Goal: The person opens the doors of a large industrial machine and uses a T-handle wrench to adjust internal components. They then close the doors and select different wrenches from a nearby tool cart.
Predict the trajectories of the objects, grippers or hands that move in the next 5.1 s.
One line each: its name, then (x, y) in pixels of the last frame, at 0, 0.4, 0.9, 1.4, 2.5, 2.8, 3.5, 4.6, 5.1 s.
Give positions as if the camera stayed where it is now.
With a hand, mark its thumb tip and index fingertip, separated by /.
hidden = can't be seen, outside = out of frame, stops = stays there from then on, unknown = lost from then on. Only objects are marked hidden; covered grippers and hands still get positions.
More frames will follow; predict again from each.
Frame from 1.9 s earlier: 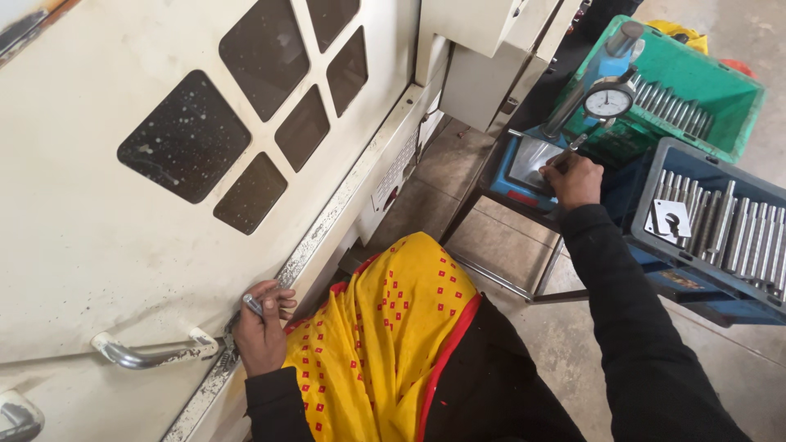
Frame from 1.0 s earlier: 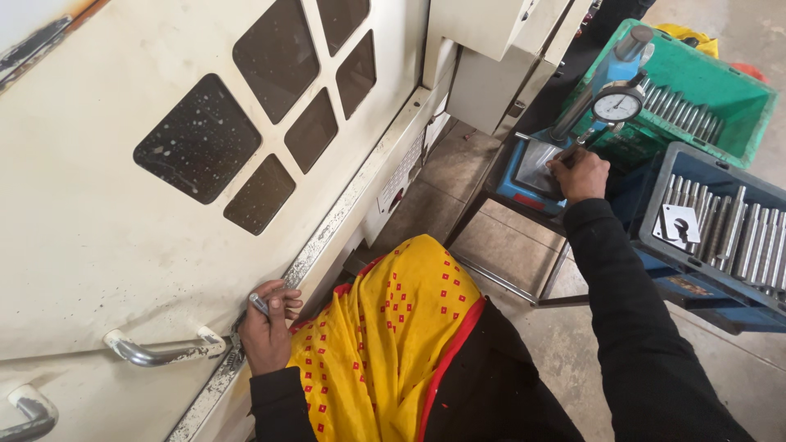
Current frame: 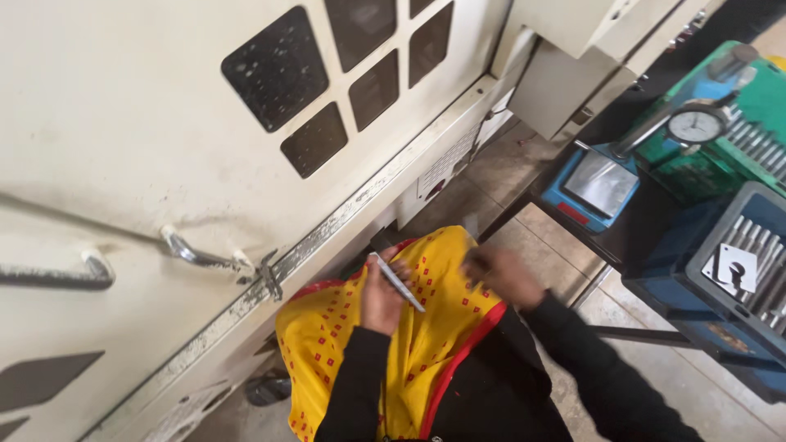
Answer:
polished steel rod: (474, 263) (424, 280) (435, 307) (408, 311) (405, 311) (406, 315) (408, 327) (398, 301) (428, 308)
polished steel rod: (398, 282) (416, 287) (555, 206) (634, 176) (635, 160) (636, 160) (634, 161) (450, 287) (436, 304)
left hand: (368, 258)/(392, 253) (394, 264)/(406, 252) (419, 273)/(435, 262) (390, 277)/(402, 271) (387, 281)/(400, 277) (389, 282)/(401, 279) (385, 288)/(400, 281) (374, 276)/(394, 260) (399, 284)/(416, 281)
right hand: (471, 269)/(468, 267) (436, 293)/(434, 285) (544, 213)/(533, 207) (613, 183)/(626, 181) (617, 165)/(630, 165) (619, 165)/(632, 163) (615, 170)/(624, 163) (461, 293)/(458, 284) (452, 284)/(448, 269)

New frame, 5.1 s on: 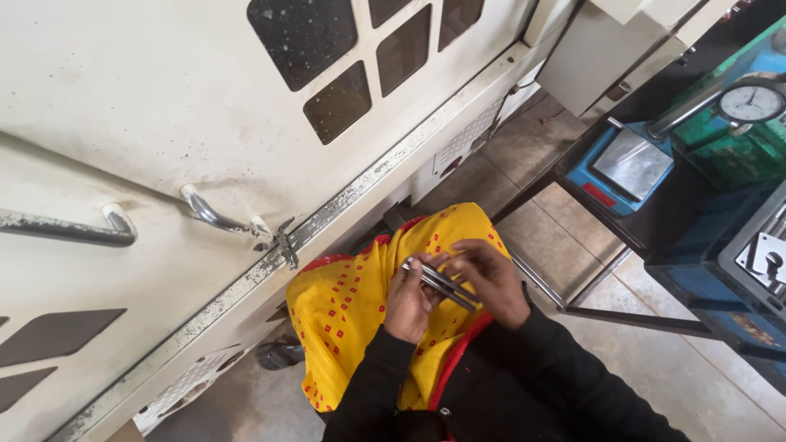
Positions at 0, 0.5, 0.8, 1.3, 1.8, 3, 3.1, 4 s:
polished steel rod: (438, 286) (499, 256) (703, 276) outside outside (406, 339) (397, 305) (405, 308)
polished steel rod: (447, 282) (502, 246) (704, 265) outside outside (445, 320) (429, 293) (410, 291)
flat silver snap gauge plate: (769, 258) (769, 258) (769, 258) (785, 243) outside (385, 304) (386, 302) (393, 309)
left hand: (411, 261)/(427, 258) (470, 282)/(476, 272) (463, 268)/(475, 266) (465, 275)/(475, 274) (462, 276)/(471, 273) (371, 284)/(388, 285) (373, 286)/(391, 291) (380, 285)/(398, 294)
right hand: (464, 264)/(461, 248) (512, 237)/(493, 235) (733, 258)/(711, 251) outside outside (429, 334)/(420, 324) (417, 315)/(411, 304) (413, 318)/(409, 294)

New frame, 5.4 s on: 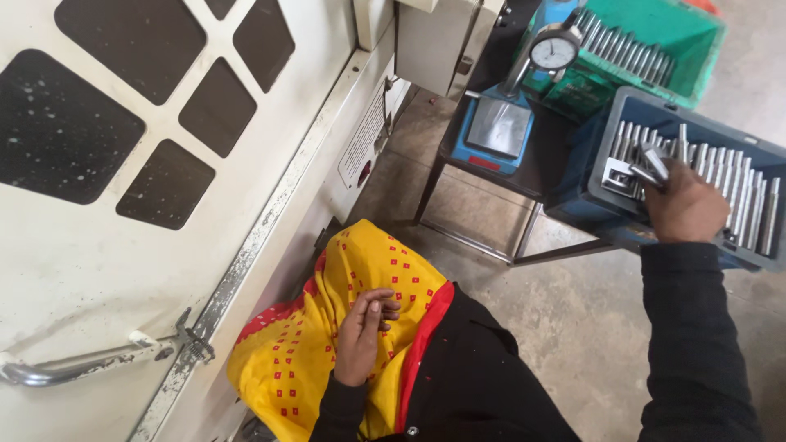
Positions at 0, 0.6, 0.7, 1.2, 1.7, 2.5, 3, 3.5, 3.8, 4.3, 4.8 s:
polished steel rod: (648, 179) (628, 177) (625, 176) (646, 177) (358, 326) (320, 354) (324, 370) (313, 342) (332, 338) (329, 350) (343, 344)
polished steel rod: (657, 165) (635, 167) (631, 166) (658, 171) (365, 318) (333, 337) (322, 340) (319, 338) (329, 352) (307, 367) (347, 339)
flat silver snap gauge plate: hidden (652, 154) (634, 161) stops
thick dark-edged snap gauge: (619, 178) (619, 178) (612, 181) (611, 188) (322, 359) (305, 369) (297, 377) (308, 384) (292, 384) (289, 387) (300, 371)
left hand: (375, 303)/(390, 294) (371, 306)/(384, 297) (372, 307)/(385, 298) (374, 311)/(385, 301) (309, 342)/(326, 332) (295, 349)/(317, 341) (283, 361)/(307, 344) (295, 357)/(309, 348) (273, 362)/(293, 354) (275, 363)/(301, 355) (288, 355)/(312, 346)
right hand: (644, 181)/(662, 171) (607, 183)/(638, 163) (609, 185)/(636, 165) (624, 187)/(651, 191) (347, 335)/(329, 315) (340, 355)/(329, 341) (334, 380)/(319, 345) (327, 359)/(298, 334) (333, 352)/(330, 346) (327, 367)/(326, 356) (327, 369)/(341, 350)

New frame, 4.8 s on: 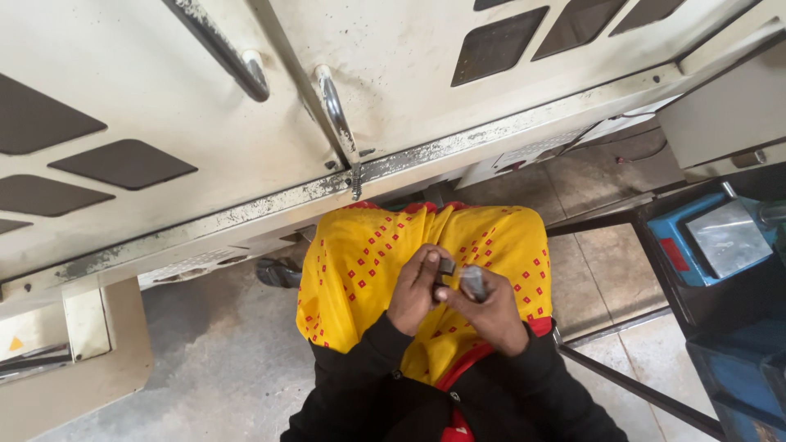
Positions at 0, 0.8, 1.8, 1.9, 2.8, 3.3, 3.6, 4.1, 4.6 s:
polished steel rod: (470, 284) (459, 267) (668, 373) (687, 375) outside hidden hidden hidden hidden
polished steel rod: (478, 284) (436, 275) (676, 382) (698, 384) outside hidden hidden hidden hidden
thick dark-edged snap gauge: (443, 273) (438, 280) (494, 278) (497, 278) (454, 276) (442, 262) (437, 262) (431, 261) (430, 264)
left hand: (433, 250)/(450, 261) (431, 254)/(445, 265) (496, 251)/(503, 268) (500, 251)/(508, 267) (455, 248)/(463, 261) (442, 236)/(451, 248) (441, 233)/(450, 247) (433, 235)/(442, 248) (431, 237)/(440, 249)
right hand: (444, 288)/(462, 286) (450, 289)/(455, 260) (698, 361)/(692, 356) (717, 367)/(714, 359) outside outside outside outside outside

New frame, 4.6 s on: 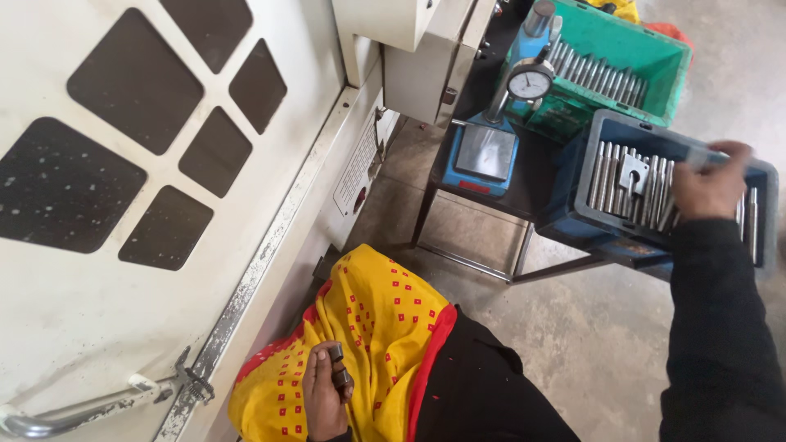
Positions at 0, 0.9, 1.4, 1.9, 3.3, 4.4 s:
thick dark-edged snap gauge: (339, 366) (400, 368) (436, 369) (575, 194) hidden hidden
stepped steel rod: (703, 156) (423, 399) (410, 369) (358, 357) (288, 426) outside
stepped steel rod: (711, 160) (434, 397) (419, 366) (364, 350) (292, 411) (218, 355)
left hand: (318, 348)/(336, 345) (376, 341)/(407, 336) (409, 346)/(421, 351) (338, 336)/(351, 333) (275, 408)/(285, 394) outside
right hand: (691, 167)/(718, 151) (422, 384)/(404, 382) (427, 340)/(416, 330) (594, 196)/(594, 194) outside/(272, 418) (175, 373)/(165, 362)

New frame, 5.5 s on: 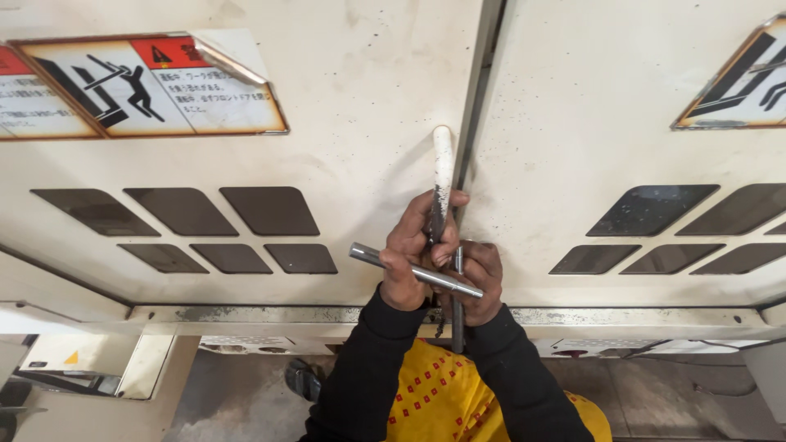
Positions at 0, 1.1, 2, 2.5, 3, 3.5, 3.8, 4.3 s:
left hand: (374, 256)/(457, 195) (378, 265)/(452, 199) (383, 269)/(449, 198) (383, 272)/(450, 199) (385, 270)/(450, 197) (381, 272)/(449, 199) (382, 268)/(449, 198) (386, 269)/(451, 198)

